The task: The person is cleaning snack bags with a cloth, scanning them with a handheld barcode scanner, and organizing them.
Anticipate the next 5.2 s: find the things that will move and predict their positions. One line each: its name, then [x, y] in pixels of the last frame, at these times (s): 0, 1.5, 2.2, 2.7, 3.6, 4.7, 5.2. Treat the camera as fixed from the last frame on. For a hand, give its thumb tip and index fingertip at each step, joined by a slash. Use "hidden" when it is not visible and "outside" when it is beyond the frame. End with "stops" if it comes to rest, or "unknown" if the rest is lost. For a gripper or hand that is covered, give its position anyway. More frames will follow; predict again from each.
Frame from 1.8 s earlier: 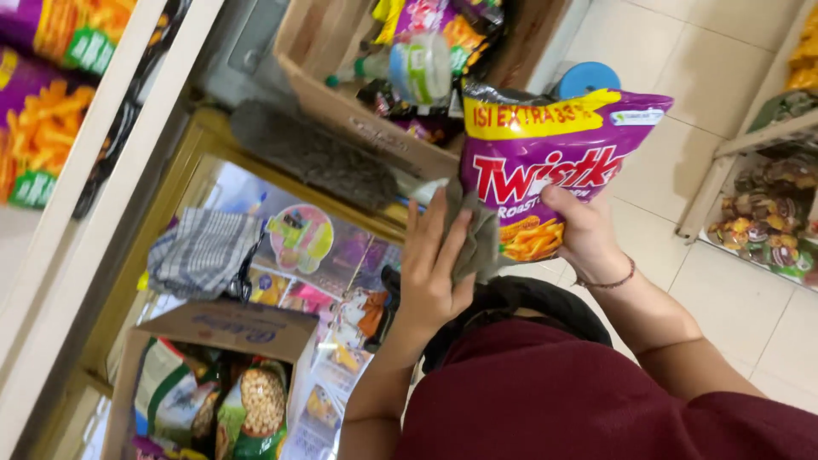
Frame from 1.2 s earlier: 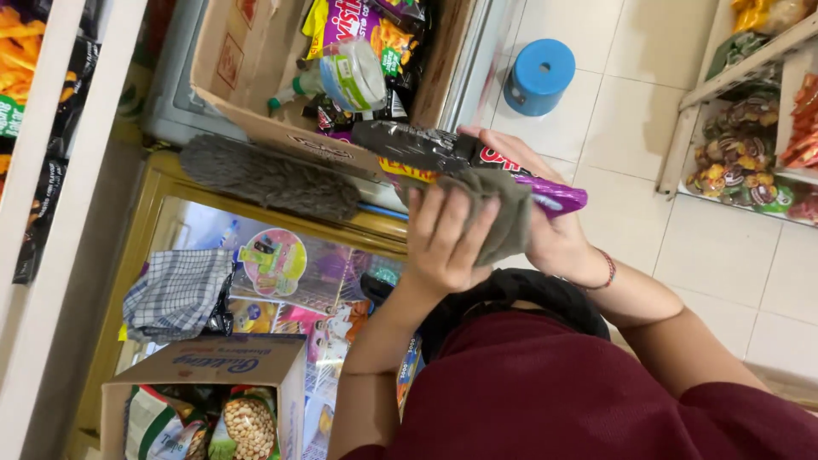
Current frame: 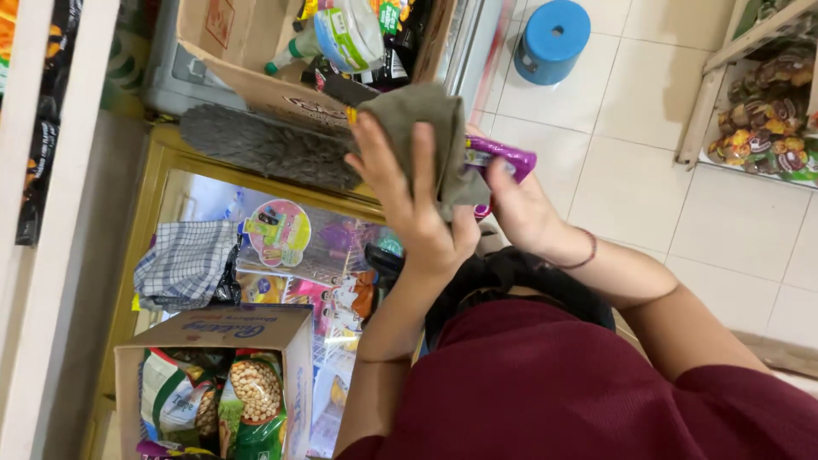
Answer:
purple and black Twistko snack bag: [483, 160] [464, 128] [389, 139] [457, 139] [453, 143] [551, 91] [639, 69]
grey-green cloth: [424, 143] [427, 251] [433, 166] [386, 245] [325, 216] [308, 231] [308, 231]
black handheld barcode scanner: [382, 263] [382, 263] [382, 263] [382, 263] [382, 263] [339, 237] hidden
left hand: [473, 194]/[418, 128] [432, 256]/[431, 236] [466, 192]/[432, 131] [418, 253]/[384, 235] [332, 230]/[314, 203] [366, 253]/[344, 246] unknown
right hand: [494, 162]/[463, 131] [488, 133]/[481, 100] [456, 156]/[429, 123] [540, 89]/[472, 73] [531, 70]/[467, 64] [635, 51]/[580, 17] [761, 46]/outside

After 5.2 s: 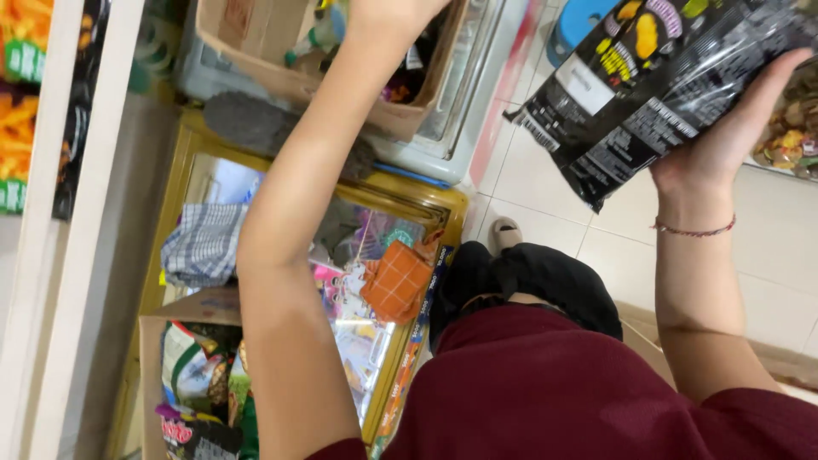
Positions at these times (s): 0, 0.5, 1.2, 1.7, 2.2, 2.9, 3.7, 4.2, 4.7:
purple and black Twistko snack bag: [658, 89] [672, 88] [516, 133] [440, 160] [427, 160] [420, 187] [464, 168] [469, 156] [492, 139]
orange checked cloth: [397, 280] [397, 280] [391, 267] [433, 253] [460, 251] [402, 306] [445, 278] [437, 271] [313, 297]
right hand: [793, 75]/[736, 19] outside/[752, 15] [583, 90]/[531, 72] [488, 189]/[466, 185] [505, 193]/[478, 161] [478, 187]/[422, 153] [480, 179]/[441, 153] [551, 99]/[491, 77] [582, 87]/[525, 64]

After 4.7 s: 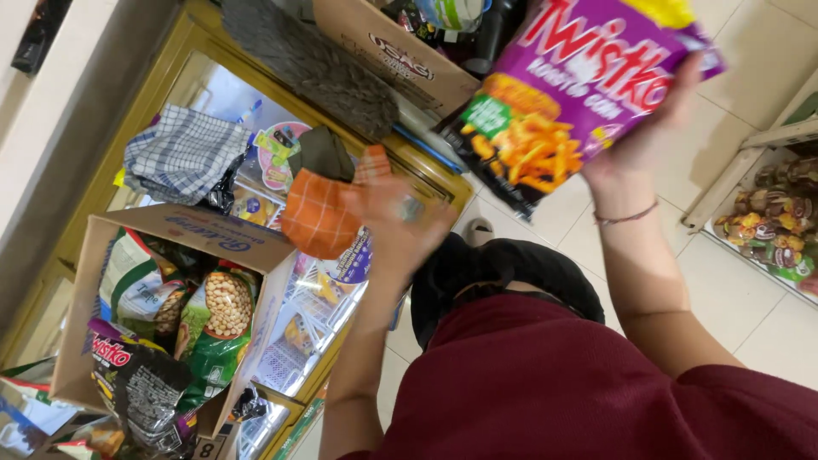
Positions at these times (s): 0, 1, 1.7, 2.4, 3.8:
purple and black Twistko snack bag: [582, 96] [674, 122] [739, 141] [751, 136] [685, 55]
orange checked cloth: [327, 211] [346, 199] stops
black handheld barcode scanner: [493, 38] [493, 38] [482, 27] [601, 205] [542, 2]
left hand: [448, 212]/[426, 190] [563, 79]/[565, 44] [482, 55]/[461, 37] [527, 234]/[554, 197] [557, 68]/[551, 22]
right hand: [709, 63]/[649, 27] [699, 149]/[674, 114] [783, 159]/[759, 135] [809, 142]/[780, 119] [659, 84]/[715, 54]

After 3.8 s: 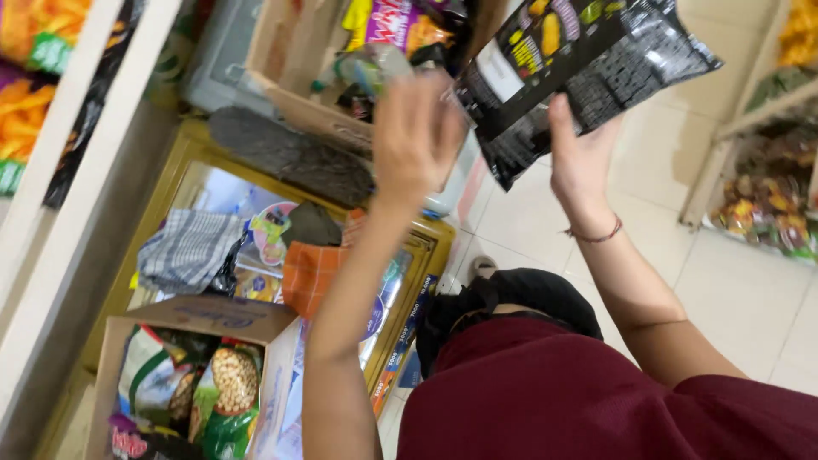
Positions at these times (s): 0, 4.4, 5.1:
purple and black Twistko snack bag: [143, 442] outside [286, 390]
left hand: [459, 107]/[444, 74] outside [216, 435]/[198, 442]

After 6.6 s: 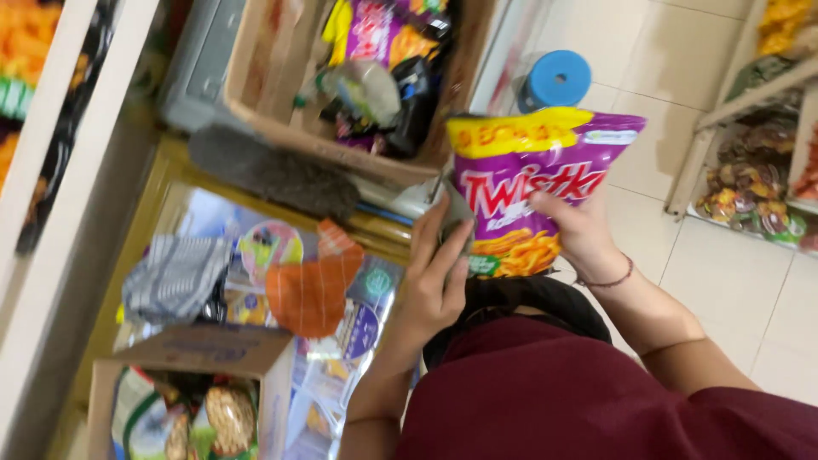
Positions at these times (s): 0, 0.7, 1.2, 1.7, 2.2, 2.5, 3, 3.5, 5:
purple and black Twistko snack bag: [527, 192] [673, 229] [629, 233] [634, 211] [602, 178] [565, 162] [602, 166] [569, 179] [595, 200]
grey-green cloth: [454, 215] [596, 259] [650, 211] [655, 236] [643, 109] [658, 181] [528, 263] [541, 257] [612, 116]
left hand: [459, 249]/[461, 214] [556, 278]/[577, 264] [614, 263]/[624, 236] [602, 271]/[603, 262] [614, 168]/[623, 112] [611, 230]/[632, 216] [514, 257]/[509, 210] [500, 276]/[494, 268] [585, 181]/[586, 132]
right hand: [531, 199]/[548, 148] [694, 235]/[705, 193] [643, 260]/[666, 187] [725, 215]/[680, 187] [646, 193]/[615, 166] [660, 175]/[603, 152] [737, 175]/[668, 136] [616, 198]/[607, 159] [623, 209]/[622, 174]

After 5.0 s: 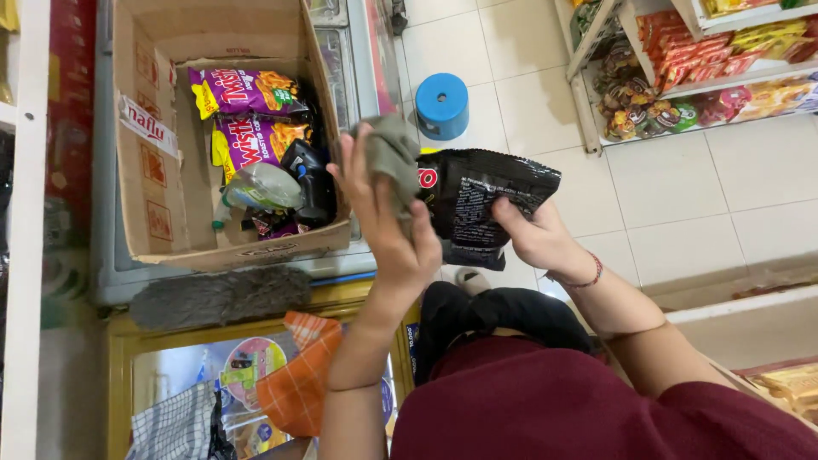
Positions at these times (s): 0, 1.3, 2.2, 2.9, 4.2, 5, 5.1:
purple and black Twistko snack bag: [473, 204] [371, 226] [388, 203] [281, 273] [415, 197] [456, 248] [475, 235]
grey-green cloth: [394, 164] [389, 269] [224, 371] stops
orange checked cloth: [300, 381] [300, 381] [295, 379] [269, 300] [389, 336] [336, 261] [358, 257]
left hand: [437, 204]/[411, 167] [438, 289]/[425, 284] [316, 372]/[295, 357] [376, 303]/[330, 269] [439, 332]/[412, 317] [445, 263]/[411, 210] [449, 267]/[422, 214]
right hand: [497, 202]/[483, 173] [392, 161]/[356, 184] [408, 132]/[366, 152] [390, 266]/[365, 255] [503, 169]/[438, 150] [463, 260]/[430, 208] [480, 251]/[449, 186]

